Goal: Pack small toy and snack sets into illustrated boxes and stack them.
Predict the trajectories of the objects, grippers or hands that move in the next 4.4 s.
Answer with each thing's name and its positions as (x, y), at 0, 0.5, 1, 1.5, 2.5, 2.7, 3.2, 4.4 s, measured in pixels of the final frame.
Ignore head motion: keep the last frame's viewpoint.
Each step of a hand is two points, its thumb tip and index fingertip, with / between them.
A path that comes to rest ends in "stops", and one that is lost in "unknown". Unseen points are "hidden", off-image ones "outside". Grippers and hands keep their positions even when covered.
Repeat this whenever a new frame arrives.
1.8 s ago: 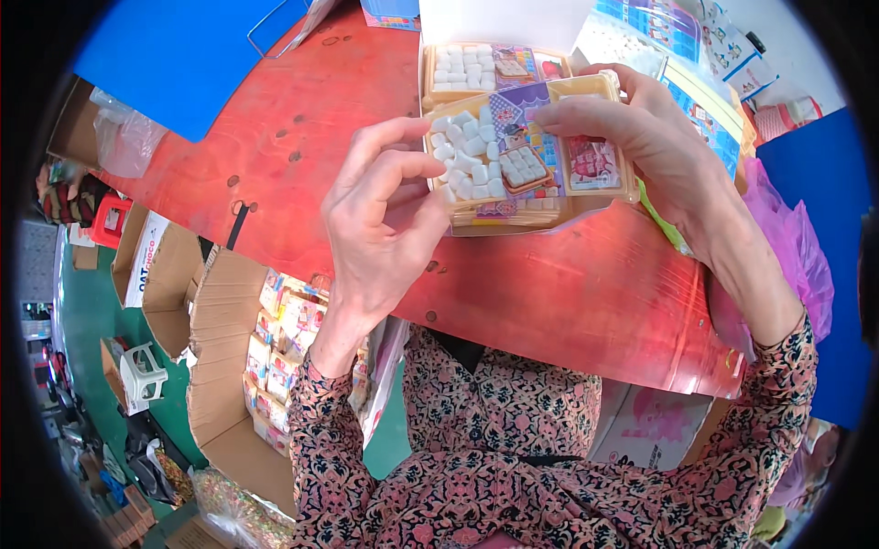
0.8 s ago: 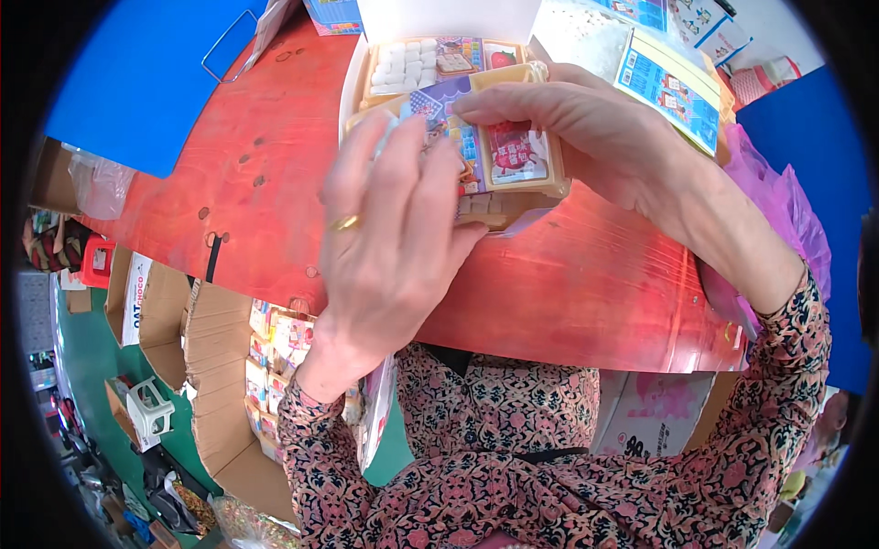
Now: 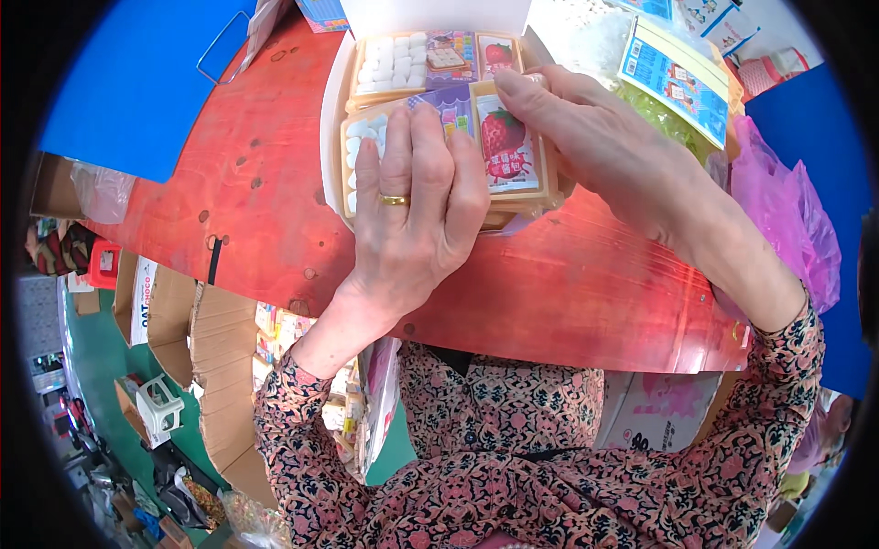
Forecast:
left hand: (453, 161)/(460, 136) (453, 152)/(457, 119) (458, 156)/(464, 136) (461, 164)/(468, 146) (447, 167)/(463, 134) (483, 211)/(469, 134) (479, 208)/(459, 127) (356, 154)/(299, 62)
right hand: (496, 88)/(487, 108) (559, 123)/(559, 68) (569, 142)/(549, 107) (538, 121)/(525, 88) (556, 222)/(561, 188) (558, 221)/(561, 196) (559, 223)/(555, 204) (605, 123)/(587, 53)

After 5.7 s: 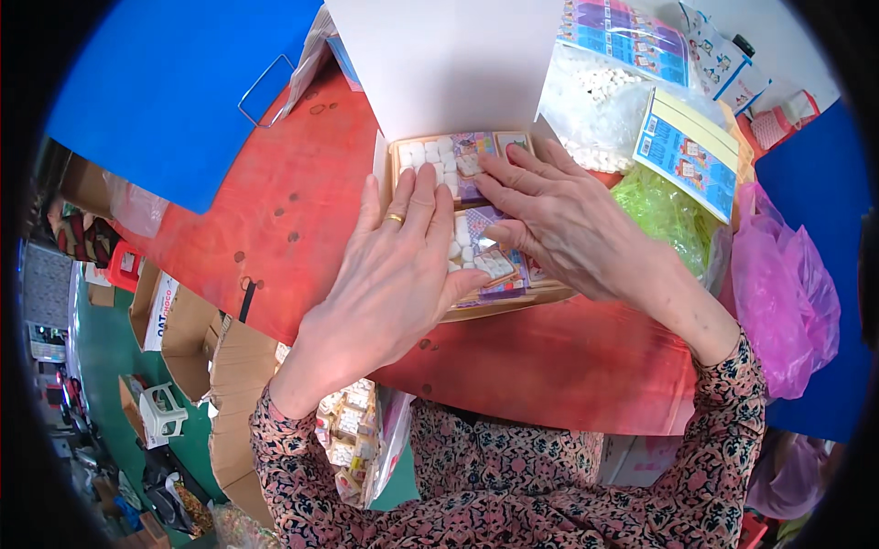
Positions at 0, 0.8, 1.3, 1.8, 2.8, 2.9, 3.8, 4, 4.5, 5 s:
marshmallow snack tray: (481, 253) (475, 251) (470, 255) (471, 246) (476, 242) (478, 242) (429, 255) stops
left hand: (471, 271)/(437, 185) (468, 280)/(437, 191) (436, 255)/(420, 173) (474, 266)/(437, 170) (475, 254)/(442, 162) (476, 258)/(441, 163) (565, 332)/(545, 218) (541, 305)/(539, 236) (507, 317)/(507, 302) (485, 299)/(485, 283)
right hand: (497, 228)/(499, 187) (501, 258)/(485, 176) (506, 268)/(477, 178) (491, 261)/(475, 173) (482, 259)/(472, 169) (487, 260)/(475, 172) (585, 188)/(554, 172) (577, 192)/(557, 179) (565, 227)/(545, 226) (553, 215)/(543, 212)

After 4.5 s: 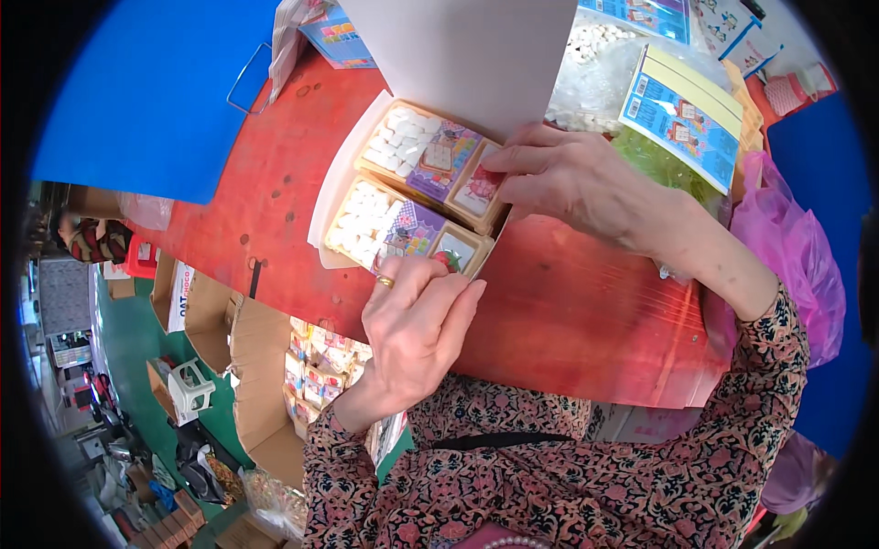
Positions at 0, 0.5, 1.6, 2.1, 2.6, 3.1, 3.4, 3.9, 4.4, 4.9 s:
blue illustrated cardboard box: (419, 189) (420, 194) (418, 192) (418, 187) (418, 189) (425, 181) (448, 181) (464, 212) (486, 206) (503, 191)
left hand: (471, 290)/(466, 278) (450, 274)/(447, 260) (455, 320)/(445, 264) (446, 310)/(446, 265) (444, 318)/(444, 275) (312, 227)/(311, 176) (389, 243)/(375, 175) (399, 247)/(404, 219) (458, 258)/(456, 256) (468, 249)/(462, 244)
right hand: (528, 202)/(508, 202) (512, 192)/(505, 188) (510, 232)/(481, 193) (512, 222)/(484, 188) (514, 219)/(486, 175) (523, 183)/(484, 148) (484, 170)/(469, 119) (489, 226)/(452, 143) (500, 199)/(485, 161) (516, 291)/(533, 279)

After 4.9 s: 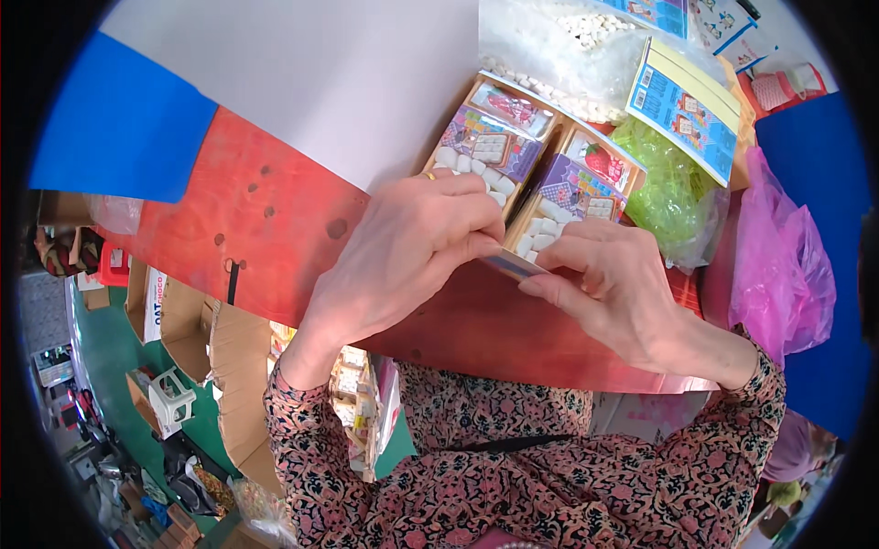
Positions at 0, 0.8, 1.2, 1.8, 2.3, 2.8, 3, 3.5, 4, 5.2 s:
blue illustrated cardboard box: (526, 178) (530, 178) (523, 171) (525, 166) (498, 190) (468, 202) (468, 205) (470, 205) (467, 198) (466, 196)
left hand: (485, 244)/(479, 237) (481, 246)/(474, 231) (477, 282)/(480, 221) (521, 268)/(502, 196) (495, 240)/(465, 154) (467, 235)/(460, 142) (465, 241)/(472, 149) (506, 273)/(498, 156) (506, 272)/(502, 160) (380, 117)/(391, 97)
right hand: (538, 288)/(556, 275) (549, 294)/(542, 250) (551, 302)/(535, 248) (549, 307)/(533, 253) (575, 160)/(569, 122) (519, 230)/(538, 129) (503, 240)/(521, 135) (500, 248)/(520, 128) (548, 115)/(551, 63) (528, 129)/(502, 105)

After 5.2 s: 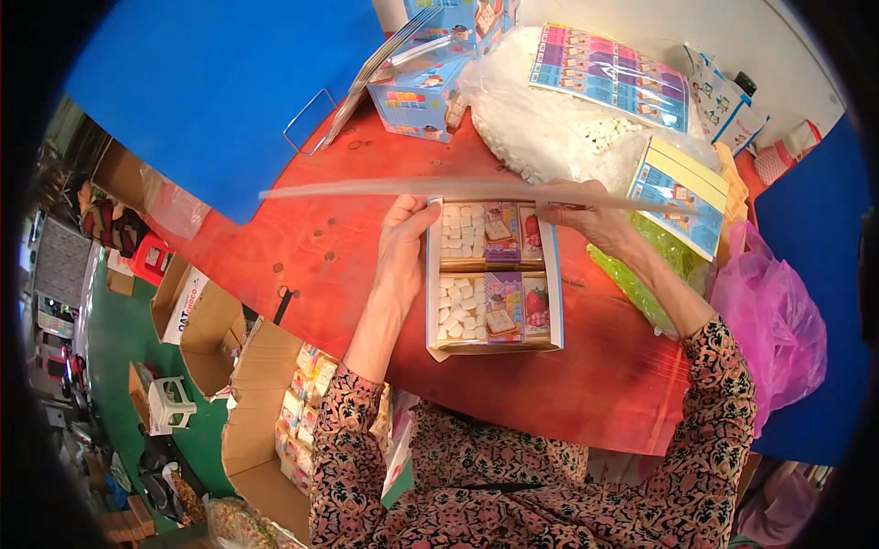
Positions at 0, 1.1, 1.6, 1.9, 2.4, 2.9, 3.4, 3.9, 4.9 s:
blue illustrated cardboard box: (492, 268) (498, 300) (492, 292) (490, 297) (489, 302) (485, 314) (480, 312) (478, 305) (477, 299)
left hand: (437, 200)/(446, 186) (477, 289)/(454, 224) (504, 380)/(495, 304) (496, 380)/(463, 318) (462, 378)/(448, 370) (455, 379)/(450, 355) (452, 336)/(444, 298) (438, 327)/(422, 285) (431, 354)/(406, 344)
right hand: (542, 221)/(525, 201) (517, 243)/(511, 220) (517, 324)/(515, 241) (531, 390)/(504, 288) (535, 388)/(502, 287) (518, 390)/(491, 281) (531, 334)/(497, 276) (512, 324)/(480, 269) (520, 318)/(486, 269)

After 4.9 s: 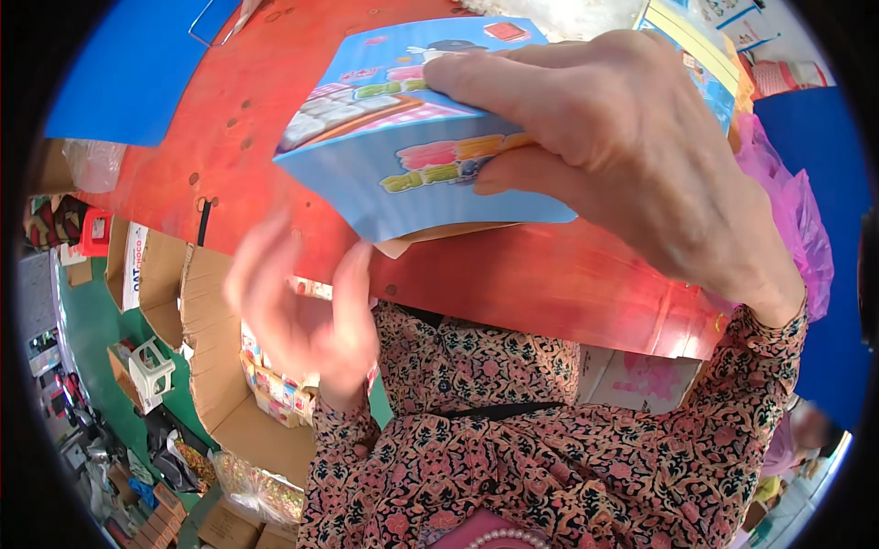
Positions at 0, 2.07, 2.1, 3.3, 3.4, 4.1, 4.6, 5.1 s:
left hand: (371, 239)/(326, 229) (398, 250)/(382, 237) (399, 250)/(384, 238) (415, 255)/(388, 249) (415, 254)/(387, 249) (407, 251)/(383, 249) (403, 247)/(377, 247) (402, 250)/(383, 257)
right hand: (507, 166)/(444, 81) (570, 167)/(488, 79) (569, 169)/(490, 77) (543, 176)/(461, 80) (543, 174)/(461, 73) (557, 166)/(474, 59) (539, 158)/(413, 55) (537, 176)/(404, 80)

